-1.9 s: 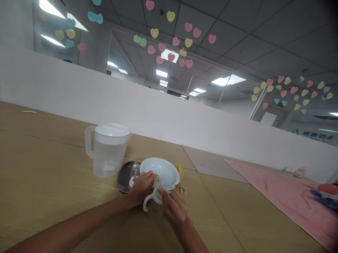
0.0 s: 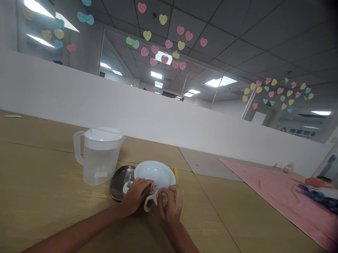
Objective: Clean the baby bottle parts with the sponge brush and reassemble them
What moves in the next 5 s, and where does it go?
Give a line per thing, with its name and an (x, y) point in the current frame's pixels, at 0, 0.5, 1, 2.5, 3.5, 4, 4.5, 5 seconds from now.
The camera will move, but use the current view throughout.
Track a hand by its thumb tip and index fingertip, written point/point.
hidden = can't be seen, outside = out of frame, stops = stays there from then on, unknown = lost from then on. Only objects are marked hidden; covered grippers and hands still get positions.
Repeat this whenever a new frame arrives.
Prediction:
clear baby bottle with white handles: (155, 204) (155, 204) (155, 204) (155, 204) (155, 204) (155, 204) (155, 204) (154, 217)
silicone nipple with straw: (154, 186) (155, 186) (155, 186) (154, 187) (156, 186) (158, 185) (159, 184) (162, 184)
thin wire straw brush: (158, 189) (162, 190) (162, 191) (171, 193) (160, 176) (158, 177) (156, 178) (153, 179)
left hand: (153, 185)/(155, 189) (154, 186)/(156, 190) (154, 185)/(155, 190) (155, 185)/(157, 187) (154, 185)/(157, 187) (154, 185)/(158, 187) (154, 185)/(160, 182) (152, 213)/(157, 192)
right hand: (164, 192)/(161, 191) (170, 193)/(166, 192) (171, 194)/(168, 195) (191, 196)/(188, 199) (176, 181)/(175, 179) (161, 187)/(158, 185) (161, 186)/(156, 183) (172, 184)/(163, 178)

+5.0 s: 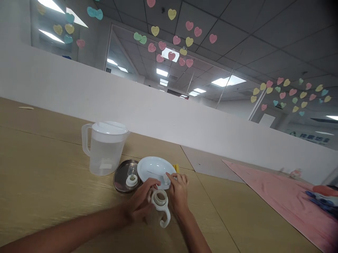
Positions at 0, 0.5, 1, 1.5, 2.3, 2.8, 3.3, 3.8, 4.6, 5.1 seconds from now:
silicone nipple with straw: (164, 180) (165, 182) (166, 177) (178, 171) (179, 172) (178, 172) (164, 190) stops
white screw collar ring: (132, 181) (132, 181) (132, 181) (132, 181) (132, 181) (132, 181) (132, 181) (132, 181) (152, 178) (166, 177)
left hand: (154, 206)/(159, 186) (158, 210)/(162, 186) (160, 209)/(162, 187) (163, 208)/(160, 193) (163, 207)/(160, 193) (163, 207)/(160, 193) (163, 207)/(160, 193) (160, 205)/(158, 186) (132, 178)/(136, 164) (164, 171)/(170, 170)
right hand: (174, 181)/(165, 174) (172, 182)/(165, 182) (170, 181)/(164, 180) (179, 177)/(180, 176) (179, 177)/(180, 176) (177, 176)/(178, 176) (170, 188)/(172, 188) (172, 186)/(172, 184) (173, 184)/(172, 183) (178, 175)/(174, 171)

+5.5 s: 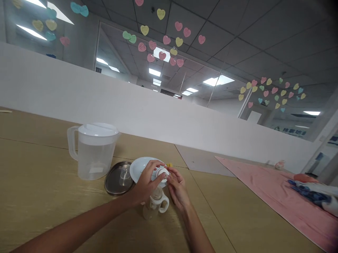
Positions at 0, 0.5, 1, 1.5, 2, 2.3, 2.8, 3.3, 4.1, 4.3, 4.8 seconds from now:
white screw collar ring: (162, 175) (163, 173) (165, 176) (166, 174) (166, 176) (168, 178) (168, 177) (167, 180) (166, 180) (167, 180) (169, 173)
left hand: (165, 173)/(165, 167) (166, 171)/(164, 164) (166, 172)/(164, 166) (169, 172)/(167, 175) (169, 173)/(167, 178) (169, 175)/(168, 182) (170, 175)/(170, 178) (170, 177)/(168, 183) (169, 175)/(166, 182) (170, 175)/(168, 182) (169, 179)/(162, 184)

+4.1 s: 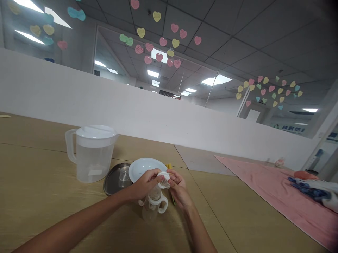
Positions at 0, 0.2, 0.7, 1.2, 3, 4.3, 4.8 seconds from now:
silicone nipple with straw: (155, 193) (155, 193) (155, 193) (155, 193) (160, 180) (162, 183) (163, 185)
white screw collar ring: (164, 180) (165, 180) (167, 173) (168, 173) (160, 187) (161, 190) (162, 191)
right hand: (169, 181)/(168, 172) (171, 181)/(170, 172) (168, 178)/(171, 170) (171, 175)/(168, 172) (165, 189)/(164, 177) (168, 177)/(167, 186) (167, 177)/(167, 184)

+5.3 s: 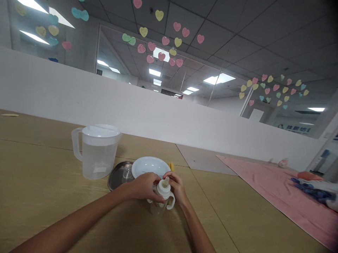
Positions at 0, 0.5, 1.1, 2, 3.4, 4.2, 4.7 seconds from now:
right hand: (166, 179)/(164, 179) (168, 172)/(162, 181) (167, 177)/(170, 186) (168, 183)/(163, 176) (159, 192)/(163, 183) stops

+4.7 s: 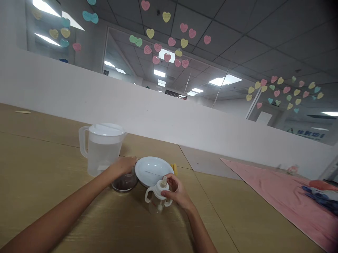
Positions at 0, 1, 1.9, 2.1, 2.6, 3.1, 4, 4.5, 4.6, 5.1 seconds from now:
clear bottle cap: (130, 171) (164, 182) stops
left hand: (132, 170)/(137, 163) (160, 189)/(172, 177) (162, 190)/(167, 175) (162, 189)/(167, 175) (162, 192)/(166, 179) (164, 191)/(166, 182) (155, 203)/(149, 177) (154, 203)/(157, 185) stops
right hand: (161, 194)/(164, 182) (159, 196)/(158, 179) (159, 196)/(158, 181) (159, 196)/(158, 181) (158, 196)/(158, 182) (158, 196)/(157, 183) (161, 189)/(160, 174) (160, 188)/(162, 174) stops

